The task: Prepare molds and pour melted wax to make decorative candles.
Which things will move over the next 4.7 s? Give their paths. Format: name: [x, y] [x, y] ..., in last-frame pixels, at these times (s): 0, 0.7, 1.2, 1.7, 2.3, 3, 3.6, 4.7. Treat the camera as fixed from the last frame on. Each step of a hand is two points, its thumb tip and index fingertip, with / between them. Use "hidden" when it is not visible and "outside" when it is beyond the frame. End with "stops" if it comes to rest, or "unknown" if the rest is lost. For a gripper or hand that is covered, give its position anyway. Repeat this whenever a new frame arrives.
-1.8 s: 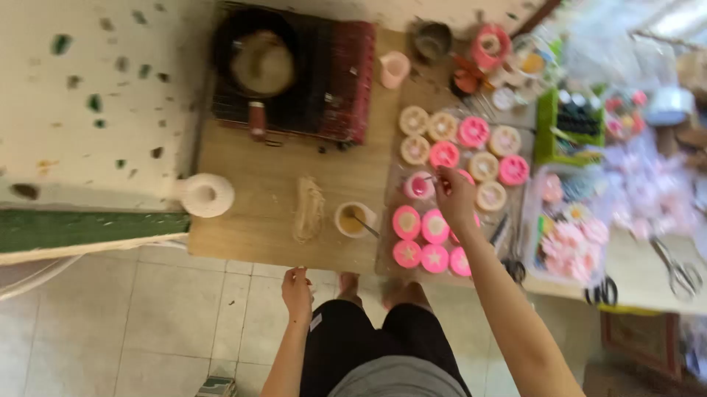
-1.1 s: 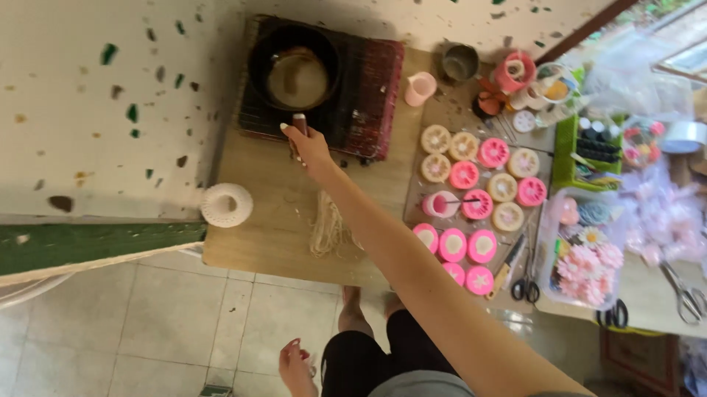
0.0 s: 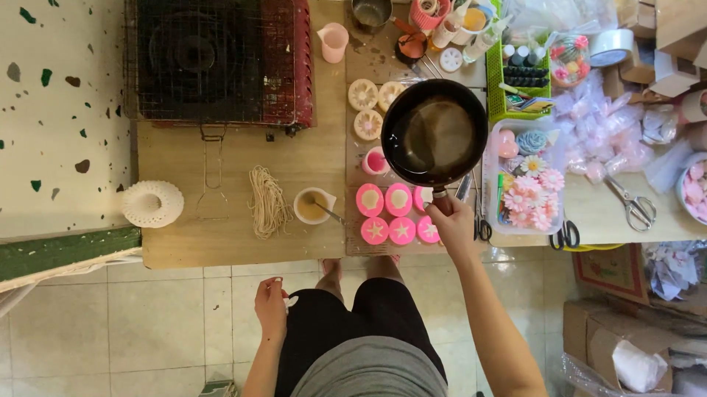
black saucepan with brown handle: [434, 132] [429, 135] [426, 135] [439, 126] [265, 56] [165, 32] stops
thin metal stirring stick: [388, 150] [388, 150] [388, 150] [388, 150] [388, 150] [388, 150] [377, 143] [374, 146]
left hand: [278, 281]/[280, 281] [279, 281]/[282, 282] [278, 280]/[281, 281] [266, 233]/[247, 234] [267, 206]/[246, 213] stops
right hand: [428, 205]/[432, 209] [425, 201]/[438, 205] [424, 202]/[434, 204] [429, 195]/[433, 200] [297, 125]/[297, 134] [235, 133]/[239, 118] [388, 150]/[388, 144] [381, 157]/[377, 151]

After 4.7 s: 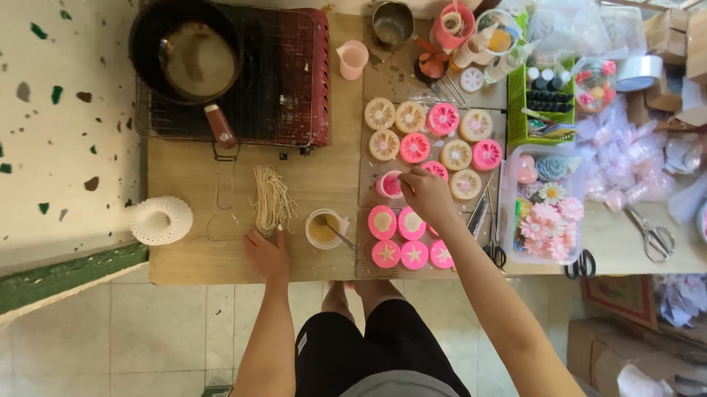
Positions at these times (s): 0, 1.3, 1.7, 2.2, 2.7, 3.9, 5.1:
black saucepan with brown handle: [187, 51] [267, 88] [431, 185] [447, 200] [444, 194] [207, 87] [176, 64]
thin metal stirring stick: [397, 179] [380, 157] [380, 157] [380, 157] [380, 157] [380, 157] [395, 157]
left hand: [280, 229]/[260, 233] [258, 288]/[260, 288] [271, 291]/[266, 291] [270, 296]/[262, 298] [267, 295]/[258, 298] [249, 298]/[243, 297] [384, 206]/[389, 165]
right hand: [401, 185]/[397, 177] [270, 176]/[274, 182] [384, 253]/[386, 262] [406, 255]/[414, 259] [406, 250]/[416, 255] [218, 166]/[226, 171] [397, 189]/[395, 182]

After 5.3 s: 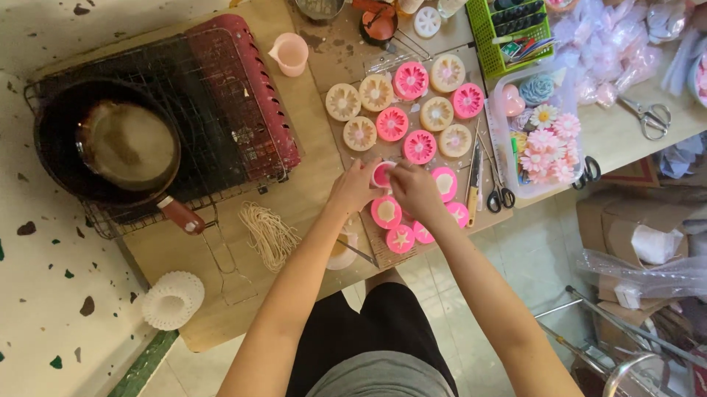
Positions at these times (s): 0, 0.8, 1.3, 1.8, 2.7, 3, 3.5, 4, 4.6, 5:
thin metal stirring stick: [388, 170] [386, 175] [399, 166] [398, 168] [398, 164] [396, 174] [398, 167] [400, 164] [426, 163] [426, 163]
small cup of pink wax: [382, 174] [383, 174] [389, 175] [390, 173] [389, 174] [390, 172] [391, 171] [390, 172] [393, 173] [409, 173]
left hand: [387, 193]/[377, 157] [387, 189]/[378, 158] [395, 193]/[388, 149] [389, 191]/[383, 146] [385, 184]/[382, 155] [387, 182]/[383, 156] [388, 183]/[383, 154] [387, 185]/[382, 155] [386, 185]/[380, 155] [352, 209]/[340, 194]
right hand: [391, 179]/[388, 173] [392, 180]/[389, 177] [418, 179]/[411, 170] [405, 177]/[401, 170] [397, 178]/[393, 173] [397, 179]/[395, 176] [397, 179]/[392, 173] [398, 174]/[395, 169] [471, 109]/[472, 94] outside

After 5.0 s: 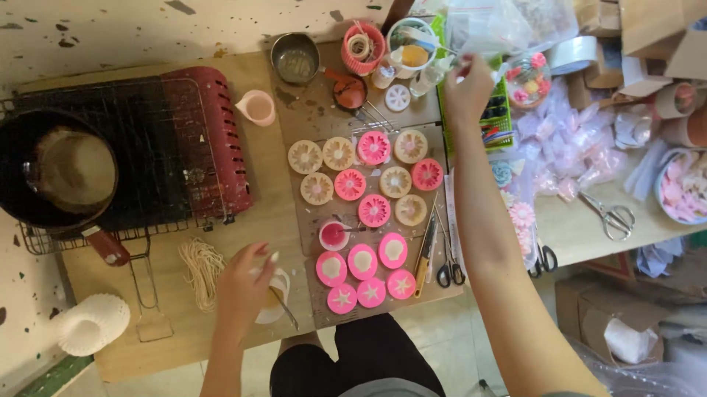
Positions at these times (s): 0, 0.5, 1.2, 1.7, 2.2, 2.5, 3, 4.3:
clear bottle of amber oil with white label: [384, 73] [376, 80] [414, 280] outside [371, 339] [378, 318] [389, 266] [369, 247]
small clear bottle cap: hidden hidden hidden [388, 348] [346, 293] [322, 323] [289, 240] [273, 234]
left hand: [272, 260]/[264, 244] [281, 267]/[274, 255] [362, 285]/[347, 231] [396, 367]/[424, 279] [377, 293]/[356, 224] [344, 339]/[355, 236] [304, 255]/[283, 202] [278, 240]/[269, 217]
right hand: [450, 71]/[459, 63] [378, 72]/[394, 59] [427, 290]/[411, 249] outside/[368, 313] [403, 352]/[374, 299] [411, 340]/[380, 298] [399, 287]/[401, 268] [380, 255]/[394, 244]

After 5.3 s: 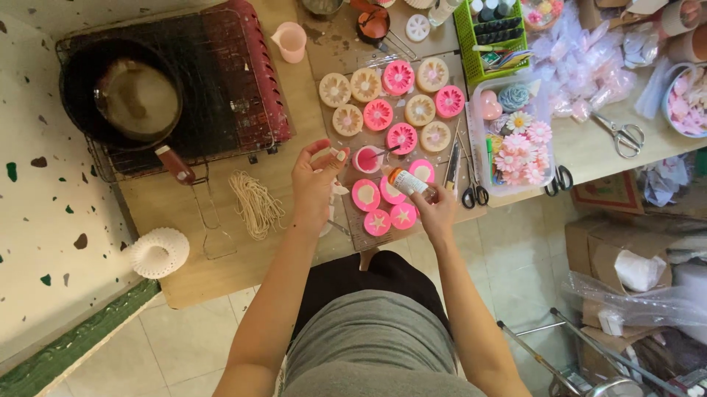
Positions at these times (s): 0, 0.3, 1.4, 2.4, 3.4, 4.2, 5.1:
clear bottle of amber oil with white label: [408, 182] [408, 180] [463, 172] [485, 79] [607, 94] outside [431, 34]
small clear bottle cap: [335, 152] [337, 151] [447, 136] [473, 25] outside outside [438, 11]
crumpled pink-stained white tissue: [337, 189] [339, 187] [419, 173] [450, 46] [601, 107] [601, 154] [391, 161]
left hand: [344, 155]/[330, 143] [346, 154]/[333, 142] [455, 152]/[457, 98] [432, 8]/[431, 0] [588, 120]/[603, 93] [607, 167]/[590, 144] [389, 175]/[383, 162]
right hand: [414, 193]/[421, 186] [416, 191]/[422, 184] [470, 180]/[441, 176] [507, 100]/[455, 96] [617, 127]/[574, 90] [696, 156]/[629, 101] [416, 53]/[430, 41]

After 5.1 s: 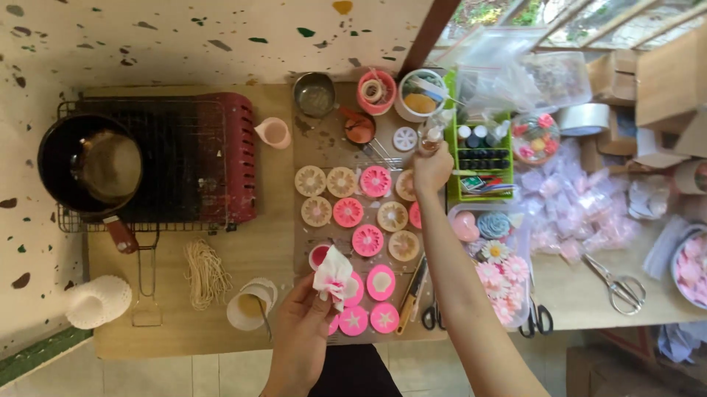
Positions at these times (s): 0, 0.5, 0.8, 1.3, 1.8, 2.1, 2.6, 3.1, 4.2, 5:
small cup of pink wax: [320, 256] [320, 256] [320, 256] [331, 248] [342, 248] [347, 245] [344, 243] stops
clear bottle of amber oil with white label: [433, 135] [424, 146] stops
crumpled pink-stained white tissue: [334, 275] [349, 257] [349, 332] hidden hidden hidden hidden hidden hidden hidden
left hand: [325, 292]/[327, 271] [343, 272]/[340, 252] [346, 332]/[352, 329] [330, 254]/[325, 236] [341, 258]/[351, 228] [344, 257]/[351, 223] stops
right hand: [417, 148]/[432, 140] [368, 274]/[369, 249] [356, 347]/[361, 337] [346, 243]/[348, 235] [336, 255]/[339, 253] stops

